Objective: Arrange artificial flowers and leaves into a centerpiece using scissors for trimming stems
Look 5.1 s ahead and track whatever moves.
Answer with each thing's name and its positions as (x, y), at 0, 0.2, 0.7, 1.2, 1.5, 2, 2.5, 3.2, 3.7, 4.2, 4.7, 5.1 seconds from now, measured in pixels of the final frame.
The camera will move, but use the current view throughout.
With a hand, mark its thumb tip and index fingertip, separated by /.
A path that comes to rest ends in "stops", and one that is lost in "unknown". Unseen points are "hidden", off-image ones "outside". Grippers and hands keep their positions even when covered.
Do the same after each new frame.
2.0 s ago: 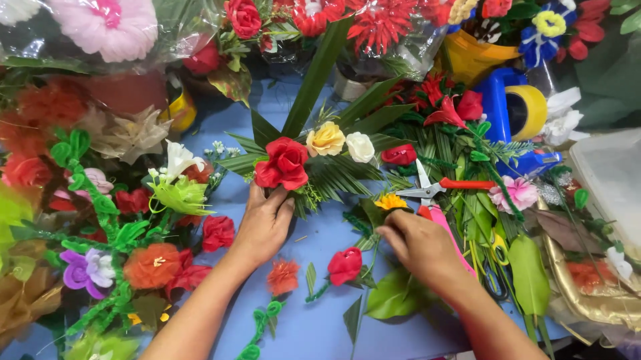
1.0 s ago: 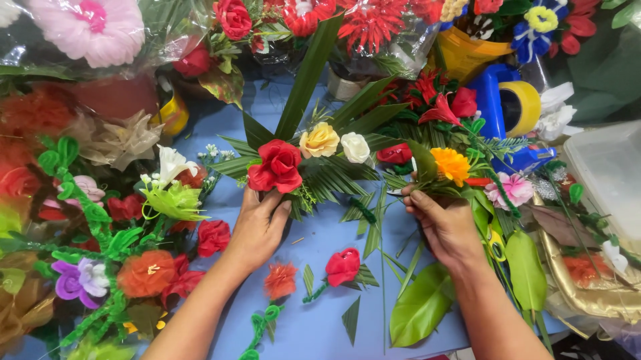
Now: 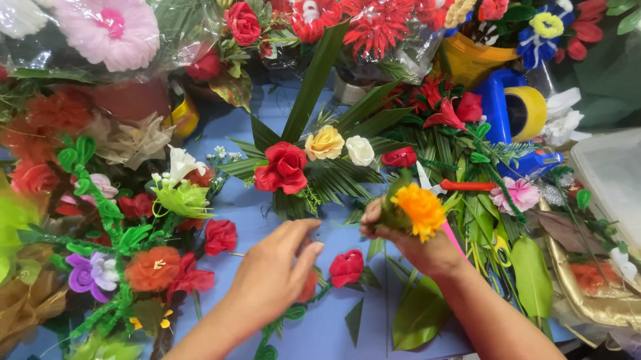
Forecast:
orange-yellow artificial flower: (419, 210) (398, 228) (369, 230) (381, 214) (376, 219) (388, 210) (372, 218) (299, 166) (126, 187) (150, 271) (191, 158) (186, 182)
green leafy flower stem: (395, 212) (372, 232) (350, 248) (366, 228) (357, 226) (375, 230) (386, 241) (330, 194) (174, 220) (208, 279) (212, 186) (211, 212)
red rose with short pipe-cleaner stem: (346, 268) (346, 268) (346, 268) (346, 268) (346, 268) (346, 268) (346, 268) (346, 268) (346, 268) (346, 268) (365, 237) (372, 226)
small rust-orange flower with leafy pipe-cleaner stem: (307, 286) (307, 286) (307, 286) (307, 286) (307, 286) hidden hidden (293, 285) (276, 270) (257, 234) (265, 226) (265, 226)
left hand: (318, 247)/(318, 227) (333, 257)/(340, 244) (320, 252)/(330, 251) (320, 250)/(333, 249) (323, 253)/(334, 252) (342, 261)/(348, 266) (370, 259)/(349, 244) (293, 207)/(297, 206) (177, 230)/(176, 215) outside/(249, 349) (230, 204)/(240, 187) (229, 222)/(235, 204)
right hand: (374, 230)/(373, 218) (354, 248)/(356, 242) (375, 265)/(366, 213) (364, 232)/(361, 220) (369, 244)/(368, 215) (360, 249)/(351, 243) (365, 249)/(352, 244) (300, 285)/(290, 278) (291, 262)/(270, 253) (254, 271)/(243, 252) (301, 275)/(289, 263) (368, 243)/(359, 232)

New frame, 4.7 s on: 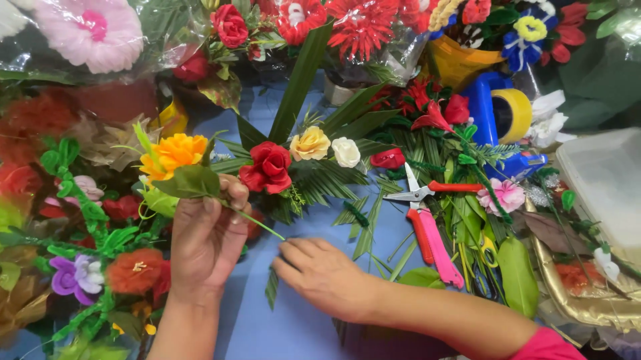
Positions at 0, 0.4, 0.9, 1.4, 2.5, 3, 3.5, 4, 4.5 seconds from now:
orange-yellow artificial flower: (174, 156) (170, 179) (194, 204) (200, 213) (202, 206) (216, 200) (232, 198) (234, 199) (209, 216)
green leafy flower stem: (196, 184) (195, 210) (226, 220) (235, 222) (235, 215) (245, 204) (259, 201) (259, 208) (238, 233)
red-handled pruning scissors: (421, 194) (421, 194) (421, 194) (417, 197) (377, 223) (350, 233) (354, 240) (358, 237) (362, 239)
red rose with short pipe-cleaner stem: (344, 237) (359, 225) (364, 220) stops
left hand: (214, 202)/(226, 185) (213, 220)/(221, 202) (251, 229)/(247, 214) (261, 220)/(267, 207) (266, 214)/(273, 209) (281, 217)/(287, 214) (293, 219)/(296, 211) (297, 222)/(300, 216) (286, 226)/(282, 217)
right hand: (290, 274)/(278, 262) (357, 242)/(348, 231) (410, 241)/(429, 180) (423, 233)/(430, 186) (384, 248)/(376, 216) (357, 258)/(344, 222) (353, 261)/(352, 235) (358, 254)/(357, 231) (361, 267)/(352, 237)

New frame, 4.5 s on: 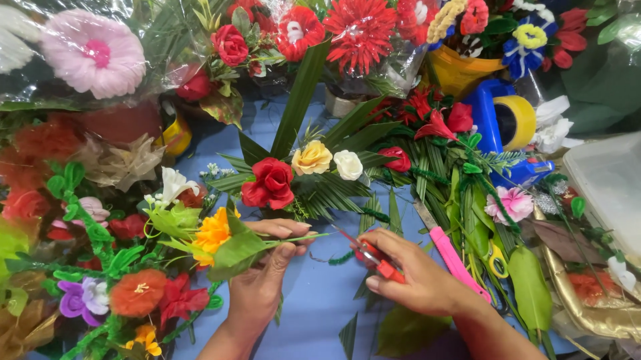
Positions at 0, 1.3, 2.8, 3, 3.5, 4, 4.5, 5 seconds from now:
orange-yellow artificial flower: (212, 236) (258, 261) (256, 270) (256, 266) (254, 265) (256, 257) (254, 268) (260, 262)
green leafy flower stem: (241, 252) (287, 275) stops
red-handled pruning scissors: (368, 254) (359, 258) (354, 267) (353, 265) (356, 266) (353, 266) (355, 267) (370, 255)
left hand: (290, 244)/(285, 235) (323, 259)/(325, 259) (322, 266)/(325, 265) (323, 263)/(324, 265) (322, 264)/(327, 265) (319, 264)/(325, 264) (322, 265)/(326, 266) (324, 268)/(327, 267)
right hand: (367, 282)/(357, 251) (362, 293)/(350, 279) (350, 300)/(350, 289) (349, 299)/(348, 288) (354, 301)/(350, 290) (350, 301)/(340, 281) (352, 295)/(350, 288) (358, 290)/(360, 278)

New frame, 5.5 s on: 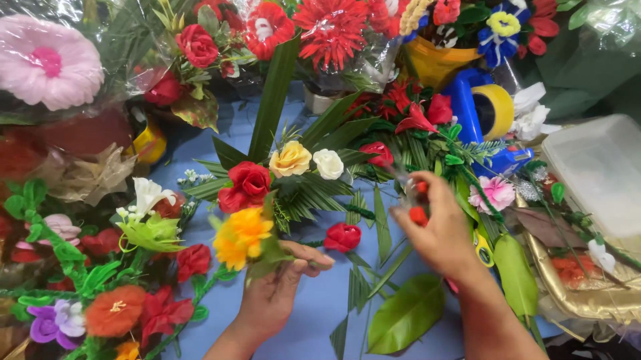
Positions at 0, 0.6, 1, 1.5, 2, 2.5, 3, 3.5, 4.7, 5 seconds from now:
orange-yellow artificial flower: (241, 237) (334, 236) (355, 250) (359, 237) (354, 234) (335, 248) (349, 239) (349, 238) (384, 250) (388, 240)
green leafy flower stem: (268, 258) (356, 262) (374, 271) (368, 261) (363, 256) (347, 274) (347, 269) (347, 270) (346, 264) (361, 280)
left hand: (302, 258)/(324, 263) (325, 270)/(331, 276) (318, 273)/(331, 276) (321, 269)/(336, 262) (322, 271)/(319, 256) (319, 262)/(314, 270) (328, 259)/(326, 241) (332, 264)/(332, 245) (325, 265)/(324, 270) (342, 287)/(345, 281)
right hand: (396, 212)/(413, 177) (396, 221)/(424, 195) (413, 193)/(408, 181) (375, 258)/(357, 240) (354, 253)/(345, 230) (345, 268)/(337, 240) (360, 252)/(348, 222) (364, 246)/(356, 207) (367, 251)/(372, 253) (391, 249)/(384, 229)

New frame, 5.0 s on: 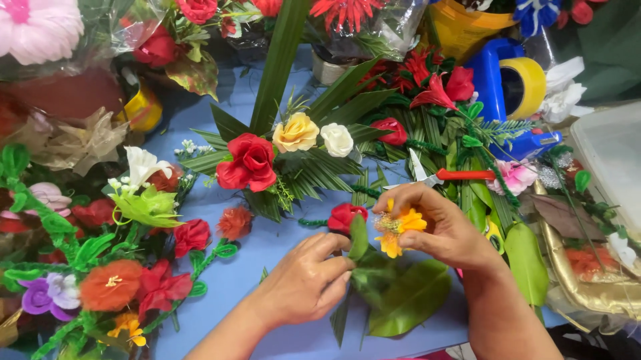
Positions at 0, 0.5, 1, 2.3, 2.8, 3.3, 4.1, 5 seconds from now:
orange-yellow artificial flower: (401, 228) (368, 244) (357, 252) (359, 239) (353, 242) (354, 244) (371, 256) (368, 235)
green leafy flower stem: (369, 268) (357, 279) stops
small gold mesh piece: (387, 224) (354, 242) (345, 240) (343, 233) (340, 233) (341, 236) (333, 254) (341, 247)
left hand: (348, 275)/(351, 268) (343, 260)/(342, 243) (341, 257)/(346, 251) (333, 250)/(327, 247) (336, 251)/(334, 249) (331, 249)/(331, 253) (312, 243)/(312, 247) (337, 246)/(339, 243)
right hand: (404, 238)/(397, 216) (370, 263)/(371, 232) (357, 261)/(358, 246) (368, 242)/(367, 241) (364, 246)/(358, 244) (363, 250)/(365, 243) (386, 249)/(379, 241) (359, 246)/(358, 227)

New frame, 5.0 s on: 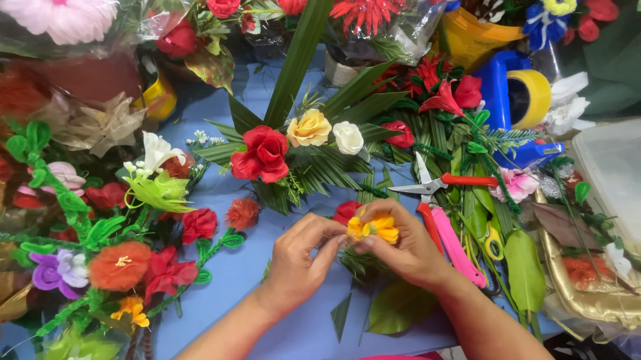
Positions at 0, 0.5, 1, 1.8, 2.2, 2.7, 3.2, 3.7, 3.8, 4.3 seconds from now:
orange-yellow artificial flower: (374, 229) (419, 196) (416, 200) (419, 185) (428, 184) (434, 188) (465, 207) (396, 219) (400, 215) (399, 210)
green leafy flower stem: (365, 264) (365, 264) (365, 264) (396, 254) (404, 241) (383, 222) (373, 218) (370, 237) (371, 235) (371, 231)
small gold mesh piece: (347, 239) (341, 233) (12, 222) (63, 219) stops
left hand: (343, 237)/(346, 234) (310, 258)/(328, 237) (64, 211)/outside (346, 252)/(343, 249) (352, 246)/(358, 243) (344, 236)/(347, 235) (337, 233)/(341, 228) (339, 235)/(342, 234) stops
right hand: (365, 239)/(364, 221) (412, 200)/(419, 182) (407, 206)/(416, 188) (422, 190)/(419, 167) (430, 195)/(430, 169) (430, 205)/(449, 172) (472, 228)/(481, 199) (401, 235)/(403, 214) (404, 231)/(407, 211) (400, 225)/(407, 205)

